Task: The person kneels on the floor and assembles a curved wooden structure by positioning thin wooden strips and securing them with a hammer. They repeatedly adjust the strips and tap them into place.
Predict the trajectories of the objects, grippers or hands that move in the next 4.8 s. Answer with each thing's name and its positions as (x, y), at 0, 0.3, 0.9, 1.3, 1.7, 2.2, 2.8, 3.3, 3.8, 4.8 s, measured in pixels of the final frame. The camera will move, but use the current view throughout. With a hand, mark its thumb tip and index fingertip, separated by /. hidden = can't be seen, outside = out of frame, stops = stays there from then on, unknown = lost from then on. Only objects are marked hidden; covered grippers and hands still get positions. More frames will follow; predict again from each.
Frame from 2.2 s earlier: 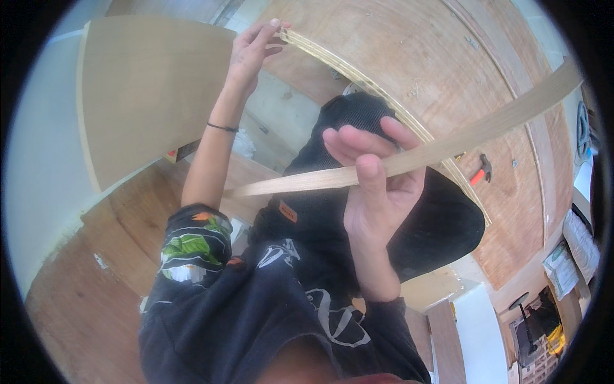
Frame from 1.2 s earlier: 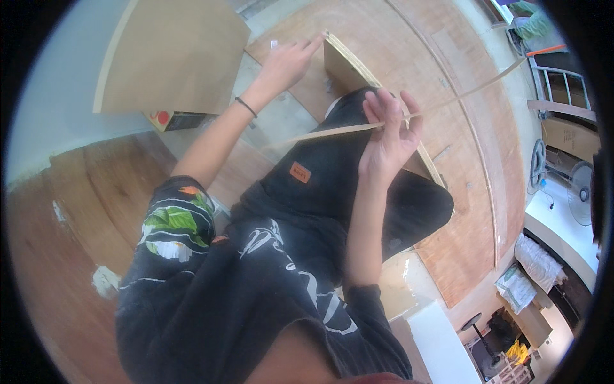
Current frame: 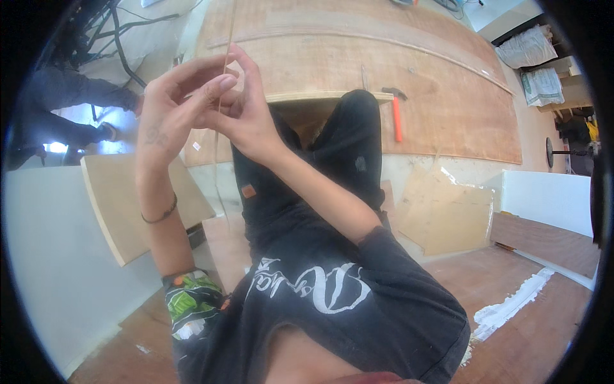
thin wooden edging strip: (223, 91) (231, 7) (313, 24) (335, 43) (333, 55) (303, 66) (297, 69) (294, 81) (296, 84) (300, 90)
left hand: (222, 81)/(229, 60) (207, 48)/(208, 21) (255, 52)/(257, 31) (272, 60)/(280, 40) (266, 73)/(281, 51) (232, 94)/(239, 73) (179, 104)/(186, 81) (192, 95)/(201, 78) (192, 96)/(201, 81) (191, 102)/(199, 86)
right hand: (199, 116)/(237, 50) (266, 45)/outside (404, 34)/(410, 4) (404, 63)/(408, 37) (412, 65)/(415, 43) (399, 70)/(399, 55) (396, 78)/(398, 65) (396, 96)/(395, 83) (391, 100)/(389, 87) (389, 101)/(386, 87)

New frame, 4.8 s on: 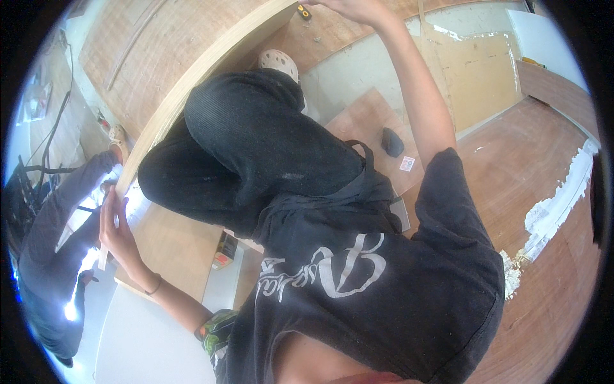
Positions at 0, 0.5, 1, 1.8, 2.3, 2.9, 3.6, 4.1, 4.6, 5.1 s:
thin wooden edging strip: (178, 94) (176, 96) (176, 96) (177, 94) (184, 84) (194, 79) (192, 80) (189, 81) (179, 84) (157, 104)
plywood panel: (225, 65) (225, 65) (225, 65) (225, 65) (225, 65) (225, 65) (225, 65) (225, 65) (215, 76) (200, 82)
left hand: (120, 201)/(111, 187) (121, 199)/(111, 184) (120, 199)/(112, 183) (121, 196)/(113, 180) (122, 196)/(112, 180) (129, 197)/(120, 183) (129, 199)/(120, 184) (129, 198)/(119, 183) (127, 195)/(116, 180) (121, 183)/(114, 171)
right hand: outside outside outside outside outside (275, 1)/outside outside outside outside outside

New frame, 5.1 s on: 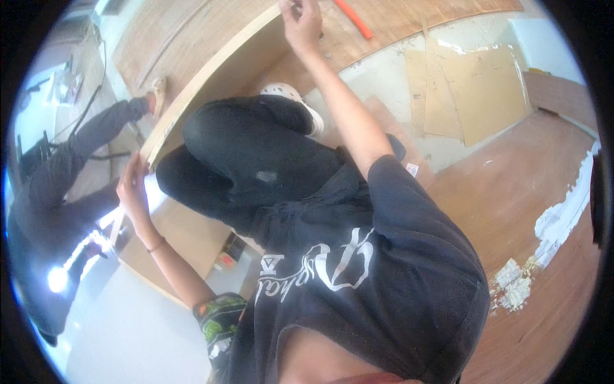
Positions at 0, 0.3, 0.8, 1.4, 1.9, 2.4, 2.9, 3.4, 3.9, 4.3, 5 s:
thin wooden edging strip: (182, 98) (179, 105) (180, 111) (178, 96) (177, 98) (176, 102) (165, 123) (137, 173) (135, 182) (206, 67) (195, 78)
plywood panel: (221, 84) (213, 81) (216, 88) (212, 86) (212, 85) (211, 85) (212, 87) (205, 94) (201, 111) (204, 111) (203, 115)
left hand: (141, 164)/(136, 153) (143, 162)/(138, 151) (147, 158)/(142, 147) (151, 143)/(146, 133) (154, 139)/(149, 130) (156, 137)/(152, 126) (159, 134)/(154, 123) (158, 131)/(155, 127) (159, 130)/(155, 126) stops
right hand: outside (276, 4)/outside (280, 26)/(273, 15) (272, 15)/(262, 7) (259, 22)/(250, 11) (253, 24)/(244, 16) (250, 26)/(239, 21) (236, 45)/(223, 33) (224, 50)/(217, 40) (220, 52)/(214, 42) (195, 83)/(187, 74)

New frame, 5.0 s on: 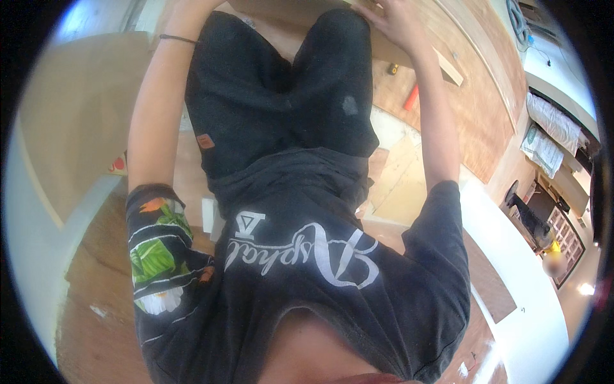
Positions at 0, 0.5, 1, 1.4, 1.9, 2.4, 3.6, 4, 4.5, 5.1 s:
thin wooden edging strip: (363, 3) outside outside outside outside (408, 40) outside outside outside outside
plywood panel: (297, 14) (287, 18) (289, 18) (291, 13) (297, 15) (296, 17) (312, 12) (310, 6) (313, 5) (307, 4)
right hand: (356, 3)/outside outside outside outside outside outside outside outside outside outside

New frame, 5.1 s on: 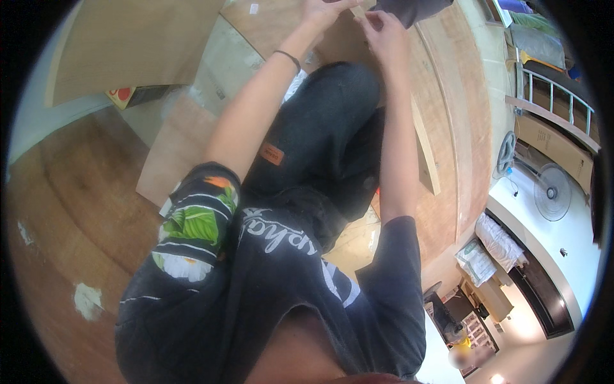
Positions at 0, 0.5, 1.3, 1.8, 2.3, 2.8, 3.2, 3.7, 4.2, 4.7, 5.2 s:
thin wooden edging strip: (365, 23) (375, 37) (378, 53) (378, 51) (377, 53) (380, 51) (385, 61) (379, 71) (385, 85) (369, 109) (406, 148)
plywood panel: (378, 82) (382, 84) (378, 84) (369, 69) (368, 71) (370, 71) (383, 97) (360, 83) (378, 96) (382, 118) (416, 142)
left hand: outside outside outside outside outside outside outside outside (380, 25)/(364, 15) (355, 18)/(351, 16) (399, 138)/(407, 131)
right hand: (356, 17)/(368, 15) (367, 12)/(366, 12) (358, 11)/(368, 10) outside (350, 10)/(355, 7) outside outside (405, 23)/(424, 17) (414, 105)/(409, 106) (404, 194)/(407, 195) (415, 186)/(416, 184)

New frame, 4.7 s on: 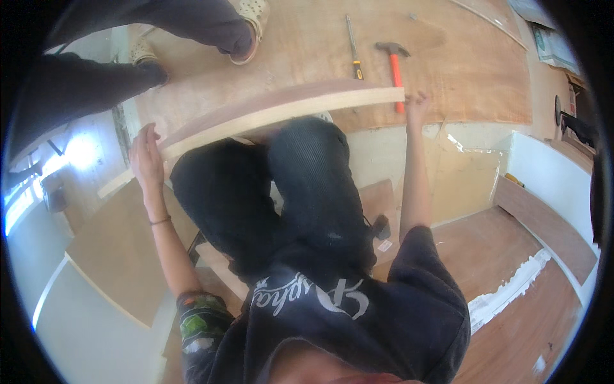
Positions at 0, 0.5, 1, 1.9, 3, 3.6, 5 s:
thin wooden edging strip: (254, 120) (294, 114) (275, 115) (203, 94) (211, 79) (214, 86) (223, 77)
plywood panel: (273, 104) (303, 85) (286, 87) (217, 116) (239, 98) (241, 106) (244, 105)
claw hammer with orange handle: (395, 73) (395, 73) (396, 70) (436, 122) (363, 82) (356, 80) (352, 72)
left hand: (150, 132)/(153, 126) (269, 130)/(266, 110) (279, 126)/(268, 104) (296, 84)/(259, 74) (125, 124)/(126, 131) (155, 111)/(138, 102) (208, 91)/(203, 81)
right hand: (414, 91)/(419, 86) (381, 101)/(381, 96) (383, 70)/(399, 71) (423, 97)/(431, 92) (337, 62)/(345, 54) (334, 66)/(344, 53) (335, 65)/(341, 46)

